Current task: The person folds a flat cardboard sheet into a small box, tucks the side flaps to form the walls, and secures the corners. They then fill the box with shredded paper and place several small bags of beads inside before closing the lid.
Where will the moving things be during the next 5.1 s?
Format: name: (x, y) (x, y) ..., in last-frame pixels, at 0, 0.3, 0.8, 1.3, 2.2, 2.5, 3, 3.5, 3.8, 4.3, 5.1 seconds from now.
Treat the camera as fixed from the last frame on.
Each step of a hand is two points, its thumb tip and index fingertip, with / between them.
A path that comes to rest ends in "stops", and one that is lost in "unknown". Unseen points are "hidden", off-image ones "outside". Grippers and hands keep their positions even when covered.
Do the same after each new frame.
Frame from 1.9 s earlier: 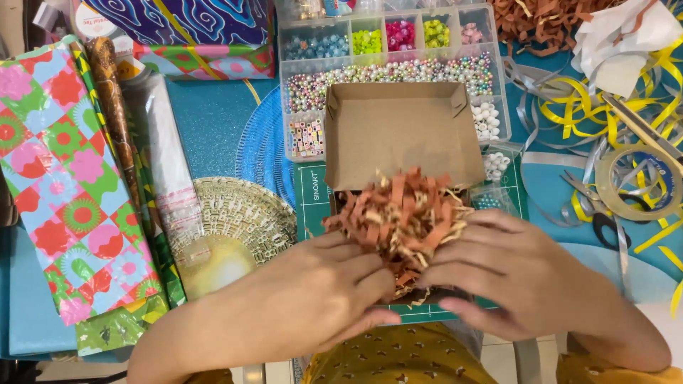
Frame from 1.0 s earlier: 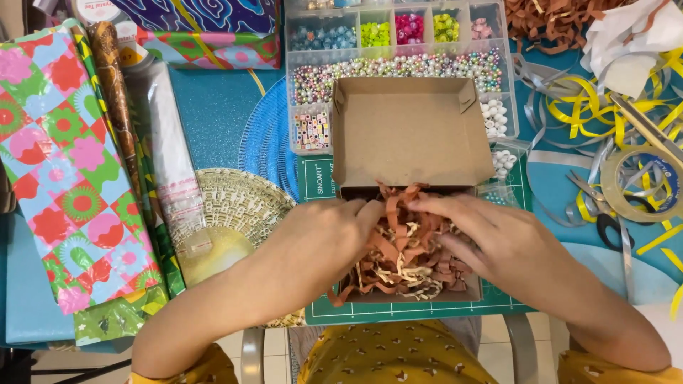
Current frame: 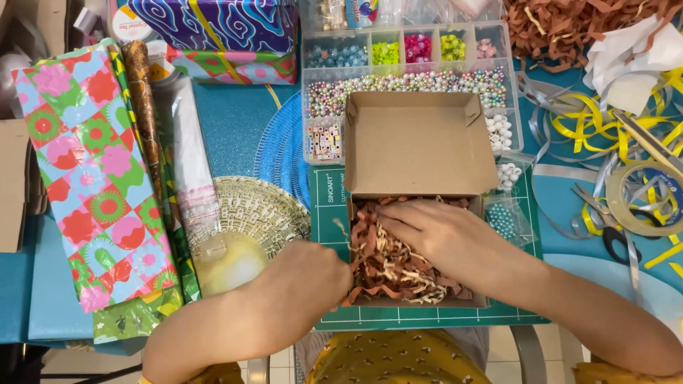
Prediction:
bunch of brown shredded paper: (403, 256) (402, 258) (414, 247) (421, 238) (428, 250) (422, 247) (417, 251) (418, 249) (423, 250) (416, 252) (415, 258)
left hand: (299, 285)/(307, 310) (313, 271)/(314, 294) (345, 253)/(374, 247) (323, 242)/(360, 226) (422, 324)/(369, 283) (441, 351)/(402, 278) (432, 323)/(368, 278) (369, 237)/(387, 225) (382, 268)/(392, 266) (373, 254)/(393, 244) (381, 245)/(385, 247)
right hand: (430, 236)/(380, 220) (416, 239)/(390, 221) (417, 304)/(402, 293) (395, 288)/(379, 270) (450, 270)/(444, 263) (443, 259)/(412, 234) (434, 249)/(413, 219) (433, 287)/(437, 284) (456, 256)/(436, 243) (419, 259)/(421, 258) (427, 271)/(410, 258)

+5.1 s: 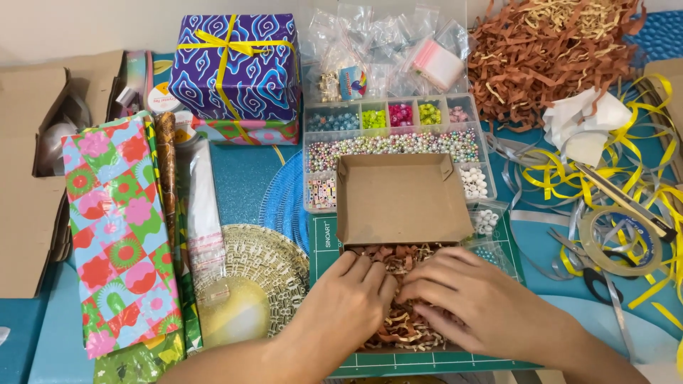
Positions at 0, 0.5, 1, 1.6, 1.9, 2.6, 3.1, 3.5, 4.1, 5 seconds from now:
brown cardboard box: (406, 242) (406, 242) (406, 242) (392, 246) (390, 247) (364, 247) (363, 249) (363, 245) (364, 244) (370, 240)
bunch of brown shredded paper: (403, 299) (410, 294) (407, 297) (380, 294) stops
small bag of white beads: (485, 221) (485, 221) (485, 221) (485, 221) (483, 222) (455, 265) (404, 264) stops
small bag of yellow beads: hidden hidden hidden (464, 231) (464, 231) (464, 231) (464, 231) (464, 231) (458, 236) (345, 282)
left hand: (373, 287)/(378, 289) (369, 313)/(384, 310) (390, 334)/(389, 315) (344, 241)/(317, 202) (342, 240)/(325, 208) (318, 247)/(318, 232) (292, 243)/(315, 221) (295, 234)/(316, 218) (297, 233)/(319, 221) (306, 220)/(329, 219)
right hand: (414, 311)/(399, 298) (450, 286)/(434, 279) (421, 299)/(410, 280) (501, 199)/(502, 194) (483, 220)/(497, 206) (477, 262)/(478, 249) (406, 254)/(413, 247) (480, 208)/(480, 202) (466, 229)/(485, 211) (340, 250)/(349, 252)

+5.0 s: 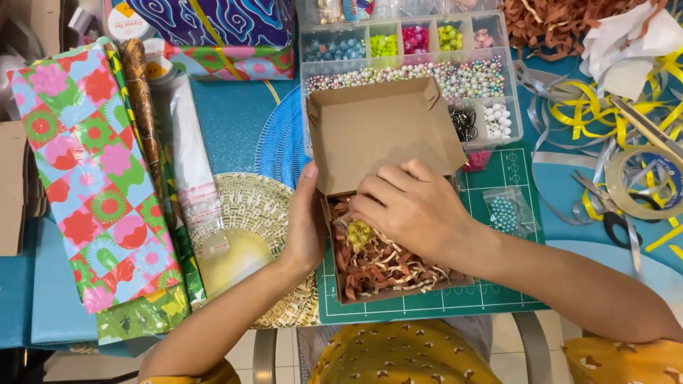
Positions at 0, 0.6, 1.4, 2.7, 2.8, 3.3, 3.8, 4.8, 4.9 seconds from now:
brown cardboard box: (386, 187) (387, 188) (386, 186) (378, 190) (375, 189) (373, 189) (377, 187) (373, 189) (372, 188)
small bag of pink beads: (476, 161) (476, 161) (480, 158) (373, 271) stops
small bag of letter beads: (458, 173) (458, 173) (458, 173) (458, 173) (458, 173) (463, 190) (475, 188) (440, 254) (440, 254)
left hand: (315, 166)/(340, 164) (317, 168)/(335, 148) (317, 167)/(332, 150) (308, 159)/(324, 153) stops
right hand: (353, 199)/(363, 200) (523, 117)/(526, 120) (493, 158)/(497, 148) (478, 150)/(478, 144) (471, 153)/(475, 141) (472, 172)/(472, 173) (492, 188)/(481, 181) (510, 202)/(502, 180) (503, 203)/(498, 181)

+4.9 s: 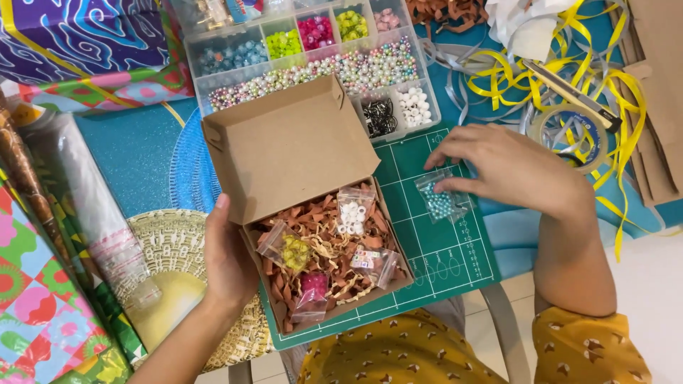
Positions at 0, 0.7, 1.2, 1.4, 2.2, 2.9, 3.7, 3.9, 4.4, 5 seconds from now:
brown cardboard box: (306, 201) (315, 199) (317, 199) (315, 199) (310, 200) (309, 198) (320, 197) (320, 197) (327, 204) (354, 259)
small bag of turquoise beads: (438, 198) (360, 261) (327, 262) (336, 263) (336, 263) (336, 263) (336, 263) (336, 263) (336, 263) hidden
small clear plastic bag: hidden hidden (446, 201) (446, 201) (446, 201) (446, 201) (405, 238) (316, 243) (321, 239) hidden
left hand: (225, 198)/(249, 177) (229, 201)/(236, 182) (231, 202)/(237, 182) (229, 201)/(232, 184) (228, 201)/(243, 182) (227, 197)/(235, 181) (239, 200)/(245, 179) (241, 205)/(237, 181) (256, 229)/(258, 190) (271, 300)/(243, 256)
right hand: (436, 192)/(431, 169) (383, 253)/(363, 246) (339, 287)/(331, 276) (388, 228)/(375, 217) (420, 157)/(406, 155) (443, 126)/(436, 121) (425, 216)/(414, 208) (324, 234)/(316, 218) (395, 151)/(393, 125) (419, 236)/(416, 215)

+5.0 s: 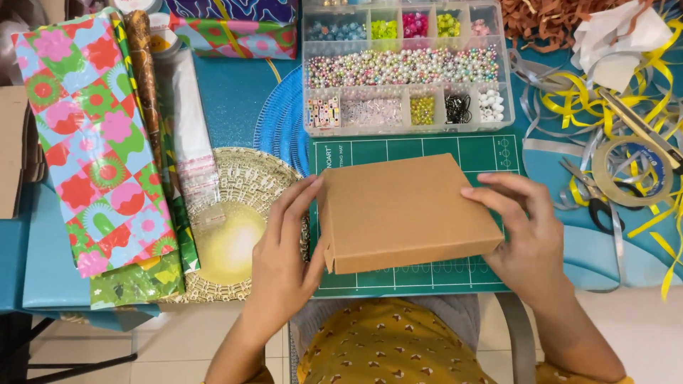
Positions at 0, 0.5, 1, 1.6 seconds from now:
brown cardboard box: (408, 213) (410, 227) (412, 220) (408, 218)
left hand: (328, 230)/(316, 183) (353, 285)/(328, 263) (352, 272)/(334, 256) (352, 259)/(351, 253)
right hand: (467, 213)/(472, 190) (478, 253)/(483, 236) (462, 273)/(501, 238) (462, 264)/(470, 253)

